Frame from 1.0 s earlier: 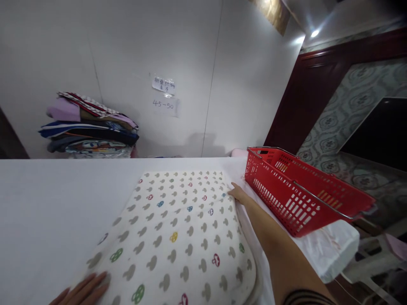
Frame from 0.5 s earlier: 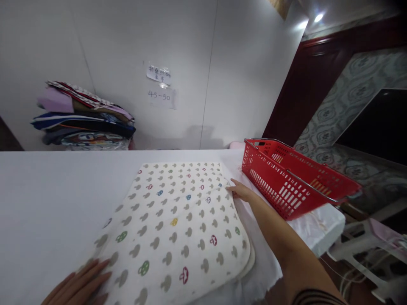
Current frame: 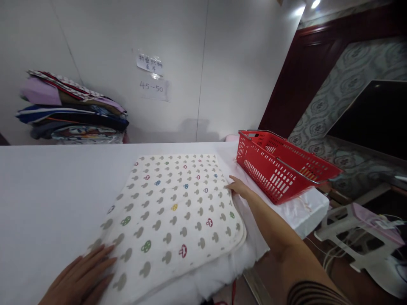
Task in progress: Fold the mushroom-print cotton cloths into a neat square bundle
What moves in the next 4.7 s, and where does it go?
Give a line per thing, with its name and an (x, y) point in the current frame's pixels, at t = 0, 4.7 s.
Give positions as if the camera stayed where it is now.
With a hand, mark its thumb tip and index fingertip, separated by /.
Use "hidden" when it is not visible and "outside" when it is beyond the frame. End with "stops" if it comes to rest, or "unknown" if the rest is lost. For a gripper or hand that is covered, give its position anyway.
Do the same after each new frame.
cream mushroom-print cloth: (176, 199) (116, 205)
left hand: (104, 278)/(116, 260) outside
right hand: (225, 187)/(229, 176) (177, 260)/(182, 237)

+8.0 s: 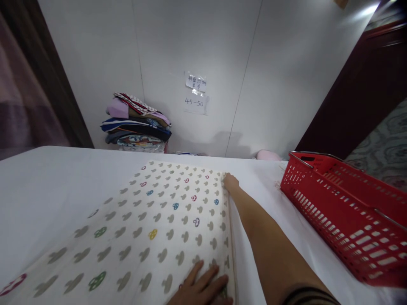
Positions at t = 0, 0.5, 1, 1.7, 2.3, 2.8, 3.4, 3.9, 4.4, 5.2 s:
cream mushroom-print cloth: (162, 220) (161, 221) (161, 221) (164, 217) (160, 221) (133, 246) (153, 246) (201, 114) (185, 200) (185, 210)
right hand: (225, 179)/(226, 178) (213, 183)/(218, 176) (209, 182)/(216, 176) (235, 204)/(236, 203) (231, 221)/(226, 230) (227, 215)/(224, 210) (296, 167)/(291, 159) (318, 91)/(321, 86) (264, 257)/(262, 248) (260, 294)/(256, 270)

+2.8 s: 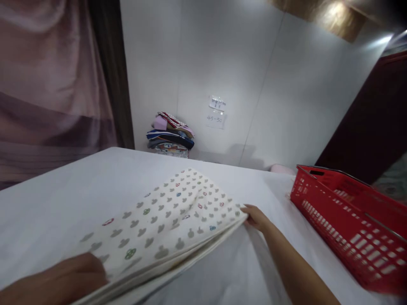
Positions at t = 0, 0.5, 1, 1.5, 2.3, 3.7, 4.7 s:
cream mushroom-print cloth: (169, 222) (190, 214) (226, 131) (207, 194) (206, 201) (208, 203) (208, 204)
right hand: (239, 207)/(237, 204) (289, 169)/(288, 164) (301, 122)/(304, 118) (268, 240)/(267, 236) (263, 265)/(262, 251) (140, 243)/(140, 235) (147, 236)/(146, 227)

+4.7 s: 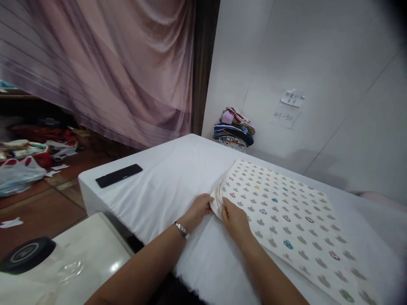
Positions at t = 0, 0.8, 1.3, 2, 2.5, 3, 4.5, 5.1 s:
cream mushroom-print cloth: (272, 203) (270, 202) (271, 195) (273, 198) (277, 206) (281, 209) stops
left hand: (215, 199)/(215, 200) (219, 196)/(214, 200) (215, 200)/(211, 199) (218, 200)/(212, 191) (227, 215)/(224, 203) (235, 221)/(233, 206) (265, 242)/(266, 245) (263, 248)/(264, 252)
right hand: (224, 207)/(221, 199) (217, 207)/(213, 204) (239, 235)/(232, 228) (369, 300)/outside outside outside/(374, 304) (318, 272)/(309, 270) (317, 284)/(304, 275)

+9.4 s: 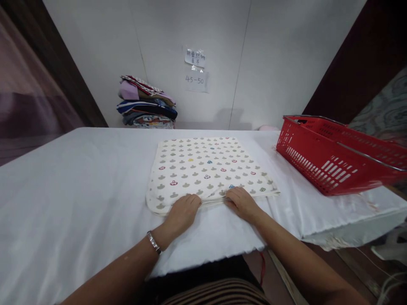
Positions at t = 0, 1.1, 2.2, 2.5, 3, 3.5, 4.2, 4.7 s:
left hand: (196, 203)/(198, 208) (200, 206)/(201, 207) (206, 201)/(217, 199) (206, 201)/(218, 198) (207, 201)/(218, 199) (207, 201)/(218, 199) (211, 209)/(224, 208) (215, 216)/(222, 213)
right hand: (227, 201)/(225, 200) (231, 199)/(224, 198) (253, 192)/(246, 189) (278, 183)/(279, 190) (272, 185)/(278, 190) (271, 188)/(279, 191) (280, 191)/(284, 191) (248, 190)/(246, 179)

